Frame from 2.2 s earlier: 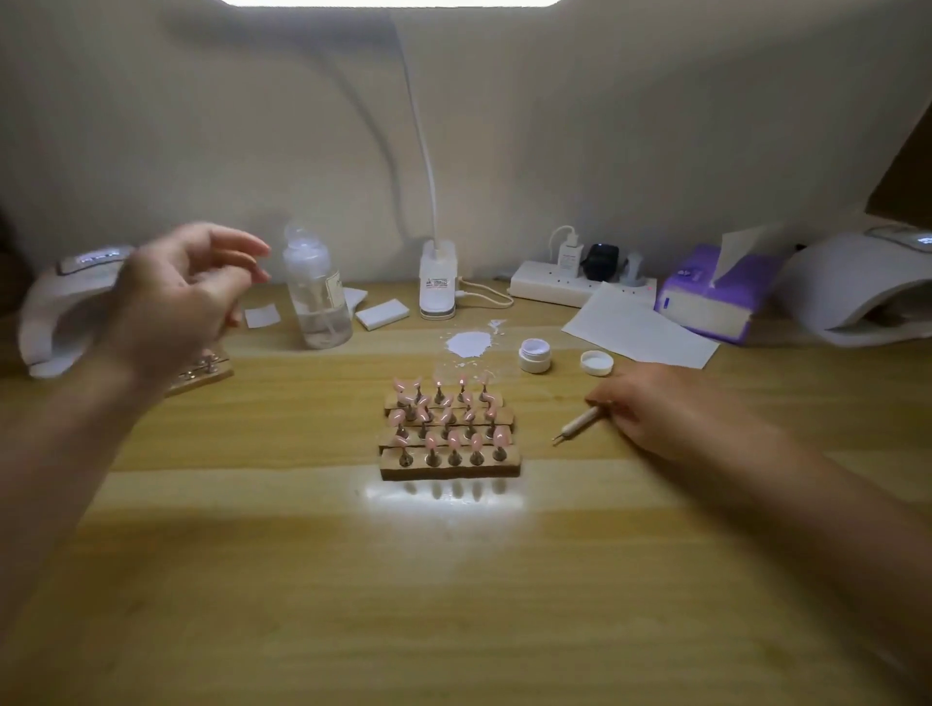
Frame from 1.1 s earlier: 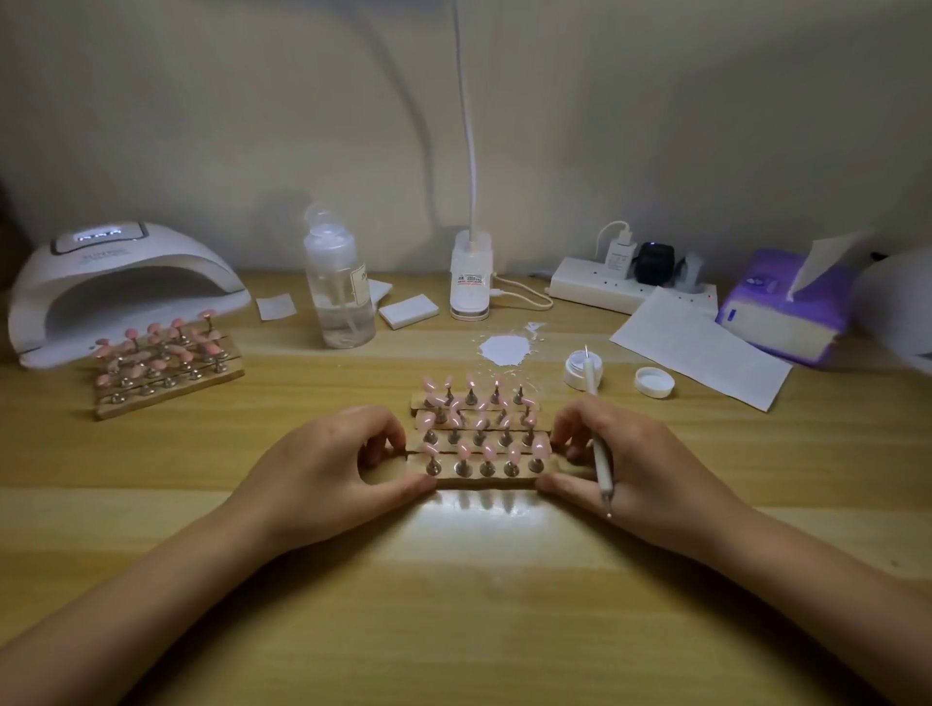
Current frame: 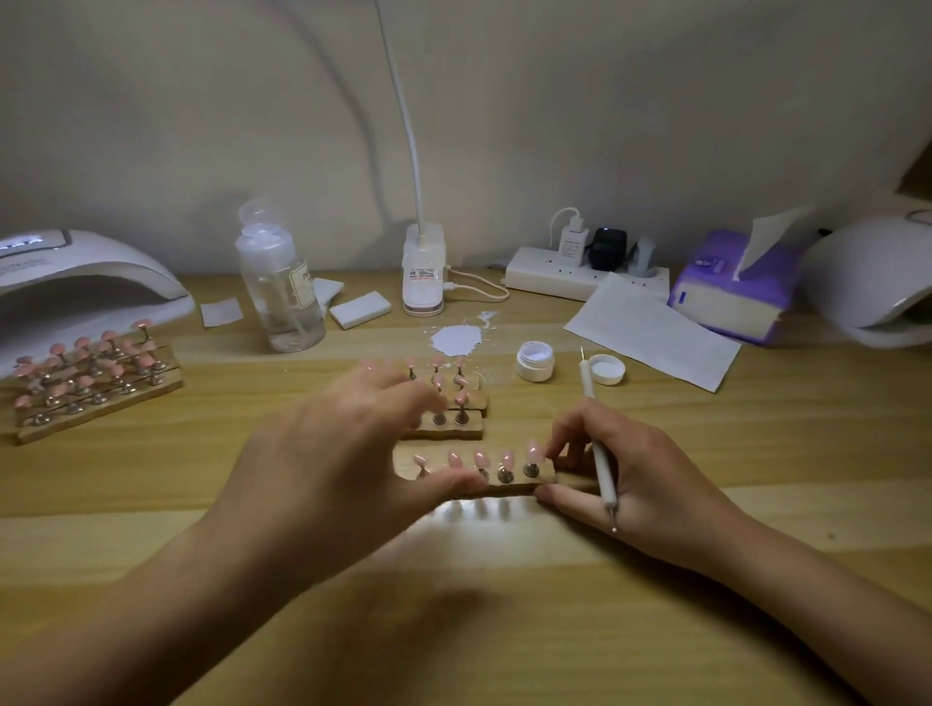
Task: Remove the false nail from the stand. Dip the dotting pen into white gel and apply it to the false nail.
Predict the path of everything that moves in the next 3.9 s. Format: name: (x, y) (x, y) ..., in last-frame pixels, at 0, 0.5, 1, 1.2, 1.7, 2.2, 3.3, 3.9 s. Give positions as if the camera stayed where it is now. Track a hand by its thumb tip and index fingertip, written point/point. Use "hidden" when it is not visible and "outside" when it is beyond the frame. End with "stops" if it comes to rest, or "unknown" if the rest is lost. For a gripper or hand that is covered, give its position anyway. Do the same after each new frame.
white dotting pen: (599, 444) (600, 440) (600, 427) (644, 407) (613, 306) (593, 322) (582, 293) (590, 302)
wooden nail stand strip: (478, 477) (505, 463) (448, 455) (424, 452) stops
pink false nail on metal holder: (533, 454) (533, 452) (528, 451) (553, 477) (586, 481) (582, 472) (572, 463) (541, 457)
left hand: (494, 484)/(458, 407) (549, 435)/(547, 427) (538, 468)/(542, 457) (555, 497)/(576, 457) (590, 494)/(605, 495) (596, 483)/(605, 482) (572, 471)/(582, 486) (543, 464)/(558, 468)
right hand: (535, 494)/(549, 453) (531, 485)/(555, 451) (524, 477)/(546, 415) (582, 412)/(576, 375) (546, 274)/(557, 315) (542, 304)/(567, 340) (605, 296)/(600, 252) (584, 271)/(606, 267)

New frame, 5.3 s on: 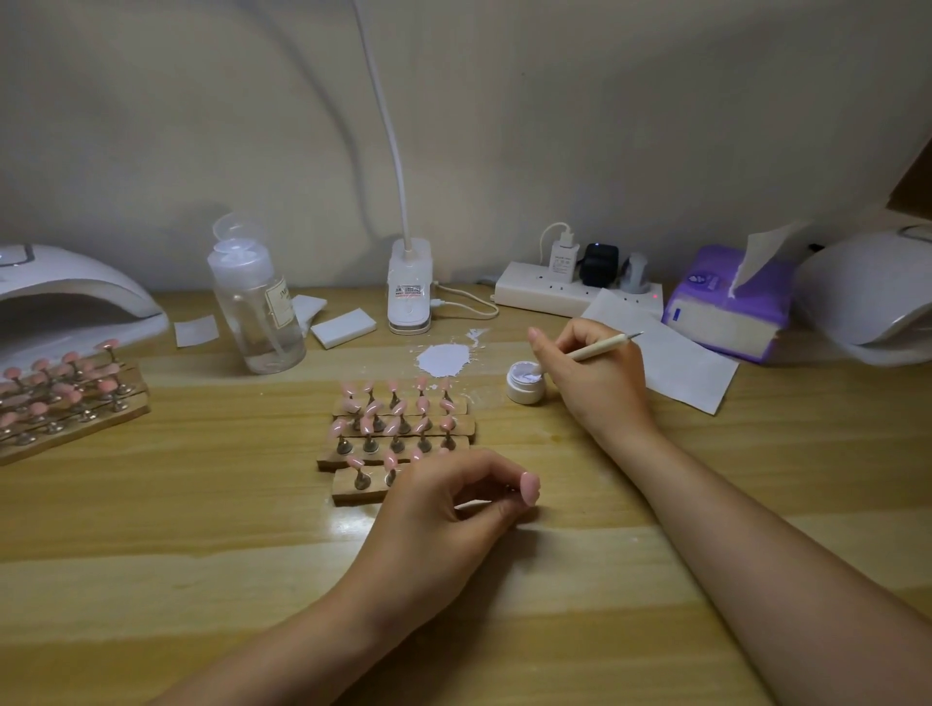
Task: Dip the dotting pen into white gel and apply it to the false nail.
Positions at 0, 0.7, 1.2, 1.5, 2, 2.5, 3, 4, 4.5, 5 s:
white dotting pen: (585, 352) (659, 312) (712, 435) (693, 431) stops
pink false nail on metal holder: (529, 488) (568, 466) stops
left hand: (526, 498)/(547, 502) (569, 472)/(582, 482) (570, 481)/(584, 485) (569, 481)/(587, 481) (566, 478)/(583, 480) (568, 477)/(584, 480) (567, 477)/(582, 481) (568, 476)/(583, 475) stops
right hand: (530, 325)/(554, 366) (577, 255)/(573, 283) (582, 393)/(624, 439) (574, 425)/(617, 449) (573, 429)/(601, 455) (568, 427)/(608, 452) (569, 428)/(604, 451) (573, 431)/(612, 457) stops

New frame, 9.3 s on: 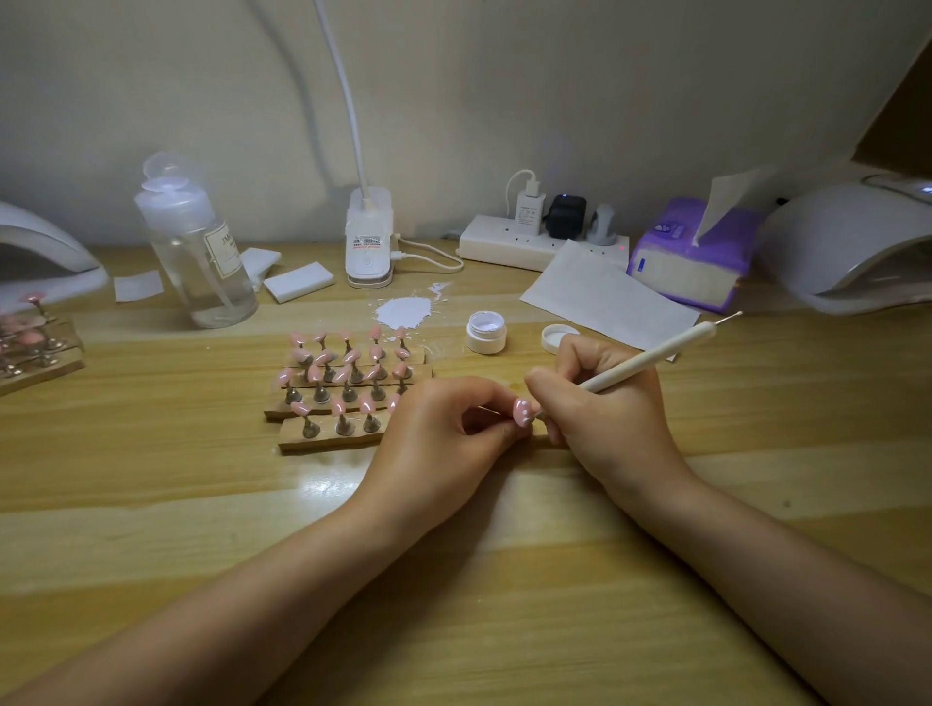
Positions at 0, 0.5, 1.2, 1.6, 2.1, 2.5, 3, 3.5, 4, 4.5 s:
right hand: (523, 380)/(563, 407) (525, 380)/(563, 407) (523, 380)/(563, 407) (535, 362)/(565, 388) (526, 372)/(561, 396) (525, 374)/(560, 397) (532, 363)/(566, 387) stops

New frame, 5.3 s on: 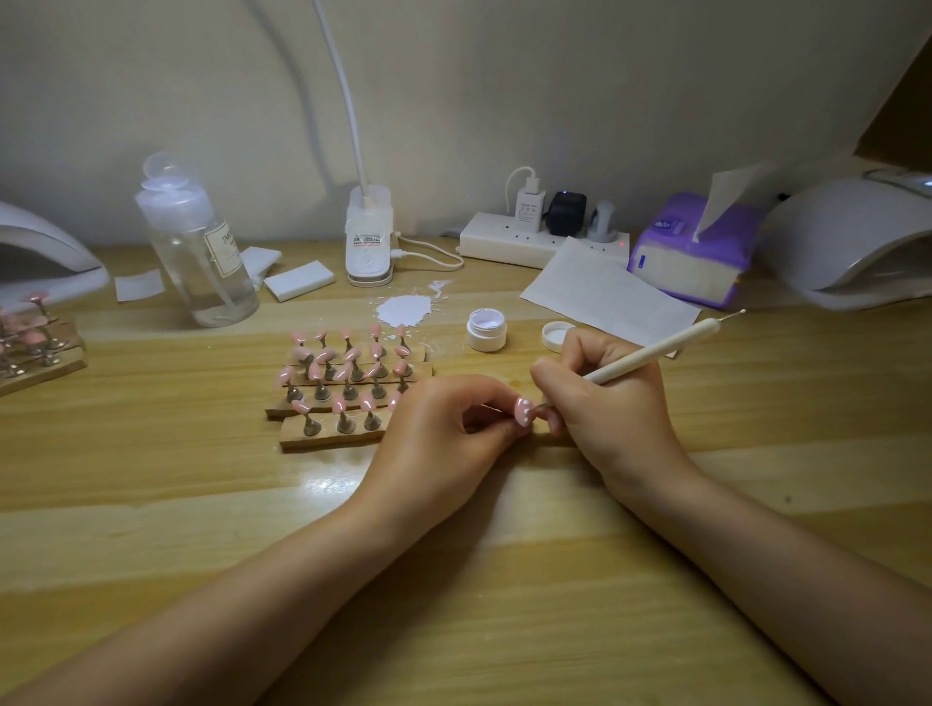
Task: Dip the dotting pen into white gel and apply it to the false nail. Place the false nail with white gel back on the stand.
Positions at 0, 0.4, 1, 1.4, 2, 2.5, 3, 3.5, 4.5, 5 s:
white dotting pen: (636, 360) (636, 360) (635, 362) (633, 360) (690, 368) (619, 397) (630, 390) (521, 393) (503, 428) (549, 380)
pink false nail on metal holder: (523, 412) (522, 412) (523, 411) (523, 412) (523, 401) (506, 375) (518, 353) (419, 366) (420, 393) (422, 389)
pink false nail on metal holder: hidden hidden hidden hidden hidden hidden hidden (387, 400) (393, 404) (394, 294)
left hand: (524, 416)/(536, 412) (523, 417)/(536, 411) (526, 416)/(538, 413) (526, 417)/(539, 413) (529, 414)/(535, 415) (525, 395)/(535, 372) (474, 394)/(470, 359) (380, 414)/(384, 356) (401, 385)/(408, 378) (405, 305)/(393, 312)
right hand: (529, 369)/(567, 392) (526, 368)/(564, 390) (526, 374)/(563, 401) (525, 378)/(565, 404) (606, 288)/(573, 348) (495, 393)/(530, 333) (518, 358)/(551, 320) (406, 381)/(441, 336) (413, 426)/(431, 387) (462, 340)/(473, 317)

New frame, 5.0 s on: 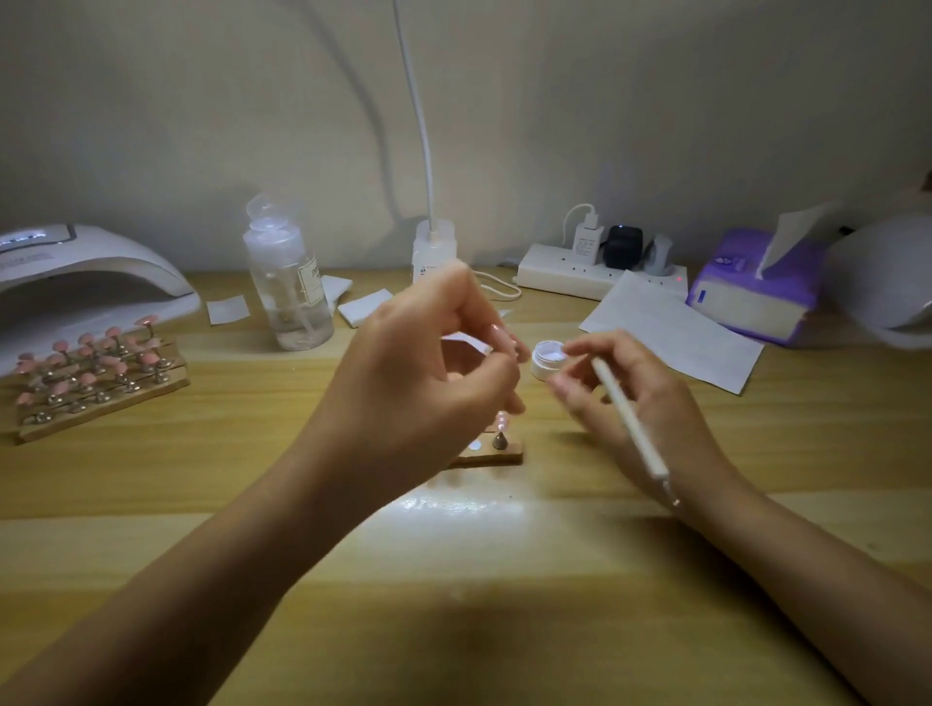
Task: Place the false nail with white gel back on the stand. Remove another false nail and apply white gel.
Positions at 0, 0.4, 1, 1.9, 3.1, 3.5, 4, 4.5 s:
white dotting pen: (629, 418) (661, 312) (605, 317) (739, 421) (717, 418) stops
pink false nail on metal holder: (504, 341) (631, 481) (590, 453) (594, 455) stops
left hand: (510, 349)/(503, 357) (622, 488)/(652, 492) (590, 451)/(612, 462) (612, 457)/(638, 452) (613, 462)/(650, 462) (610, 461)/(648, 464) stops
right hand: (544, 377)/(555, 355) (588, 284)/(584, 311) (549, 298)/(582, 339) (610, 375)/(635, 425) (590, 413)/(642, 438) (590, 414)/(642, 440) (589, 412)/(643, 440) (597, 414)/(644, 442)

